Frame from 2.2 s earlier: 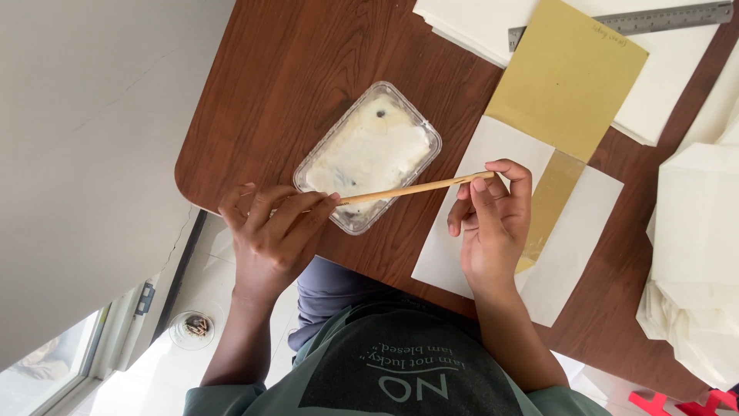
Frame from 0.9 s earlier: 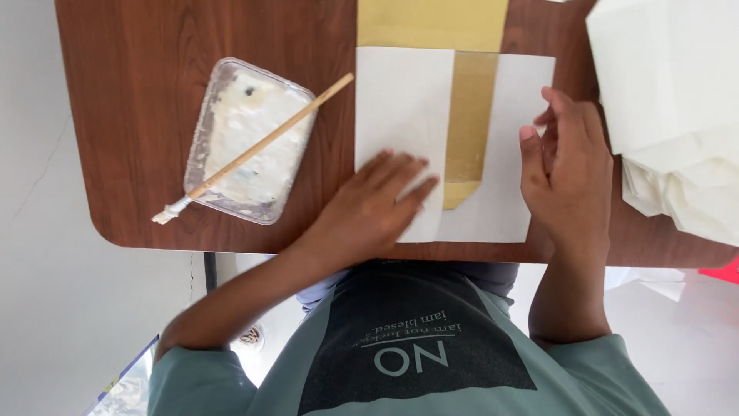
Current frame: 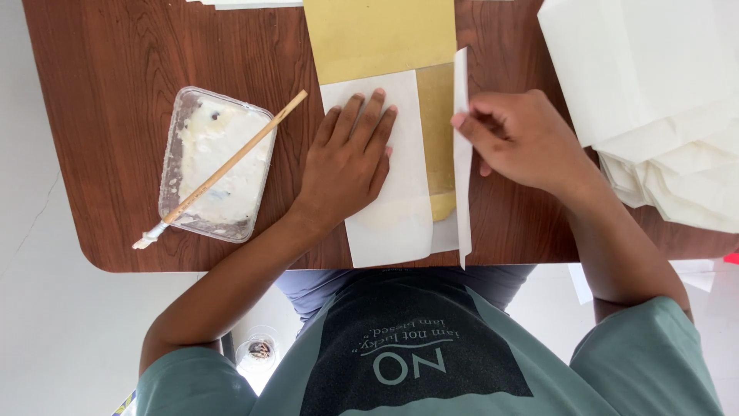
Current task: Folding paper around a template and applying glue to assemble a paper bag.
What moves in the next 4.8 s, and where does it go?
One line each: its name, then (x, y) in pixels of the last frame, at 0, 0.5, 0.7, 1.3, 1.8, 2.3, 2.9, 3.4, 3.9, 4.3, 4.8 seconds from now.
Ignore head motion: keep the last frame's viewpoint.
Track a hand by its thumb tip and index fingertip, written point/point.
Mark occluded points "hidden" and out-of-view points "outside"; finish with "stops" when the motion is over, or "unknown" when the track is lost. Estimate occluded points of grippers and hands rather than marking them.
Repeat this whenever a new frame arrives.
left hand: (390, 148)/(395, 109) (382, 139)/(396, 101) (379, 137)/(399, 99) (381, 136)/(399, 96) (387, 137)/(400, 98) (387, 136)/(399, 97) (388, 137)/(399, 99) (412, 168)/(399, 100) (417, 211)/(397, 103) stops
right hand: (461, 123)/(467, 148) (419, 115)/(433, 125) (419, 115)/(436, 128) (422, 109)/(442, 129) (418, 107)/(436, 127) (411, 109)/(423, 123) (411, 106)/(427, 128) (433, 176)/(443, 157) (443, 233)/(455, 241) (434, 234)/(442, 245) (431, 235)/(438, 248)

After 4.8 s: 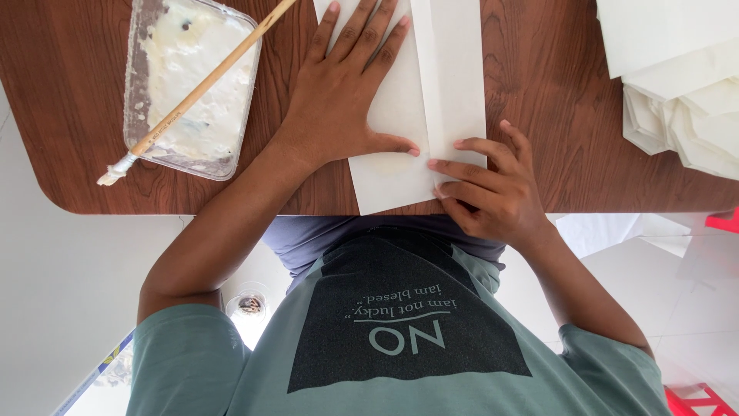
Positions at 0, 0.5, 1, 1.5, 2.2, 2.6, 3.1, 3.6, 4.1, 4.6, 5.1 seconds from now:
white paper sheet for the bag: (409, 98) (407, 99) (410, 99) (402, 101) (391, 105) (392, 100) (396, 115) (388, 104) (385, 82) stops
left hand: (421, 154)/(406, 17) (375, 42)/outside (368, 51)/(398, 9) (413, 202)/(423, 118) (387, 213)/(378, 201) (355, 183)/(380, 165) (351, 181)/(386, 160) (365, 177)/(379, 119) (394, 142)/(398, 109) (396, 100)/(413, 97) (373, 113)/(382, 84)
right hand: (437, 180)/(444, 195) (420, 80)/(420, 22) (429, 253)/(432, 186) (484, 153)/(485, 129) (469, 157)/(476, 135) (462, 160)/(469, 136) (459, 170)/(463, 141) (435, 152)/(443, 149) (436, 122)/(430, 121) (434, 122)/(438, 117) (440, 122)/(441, 125)

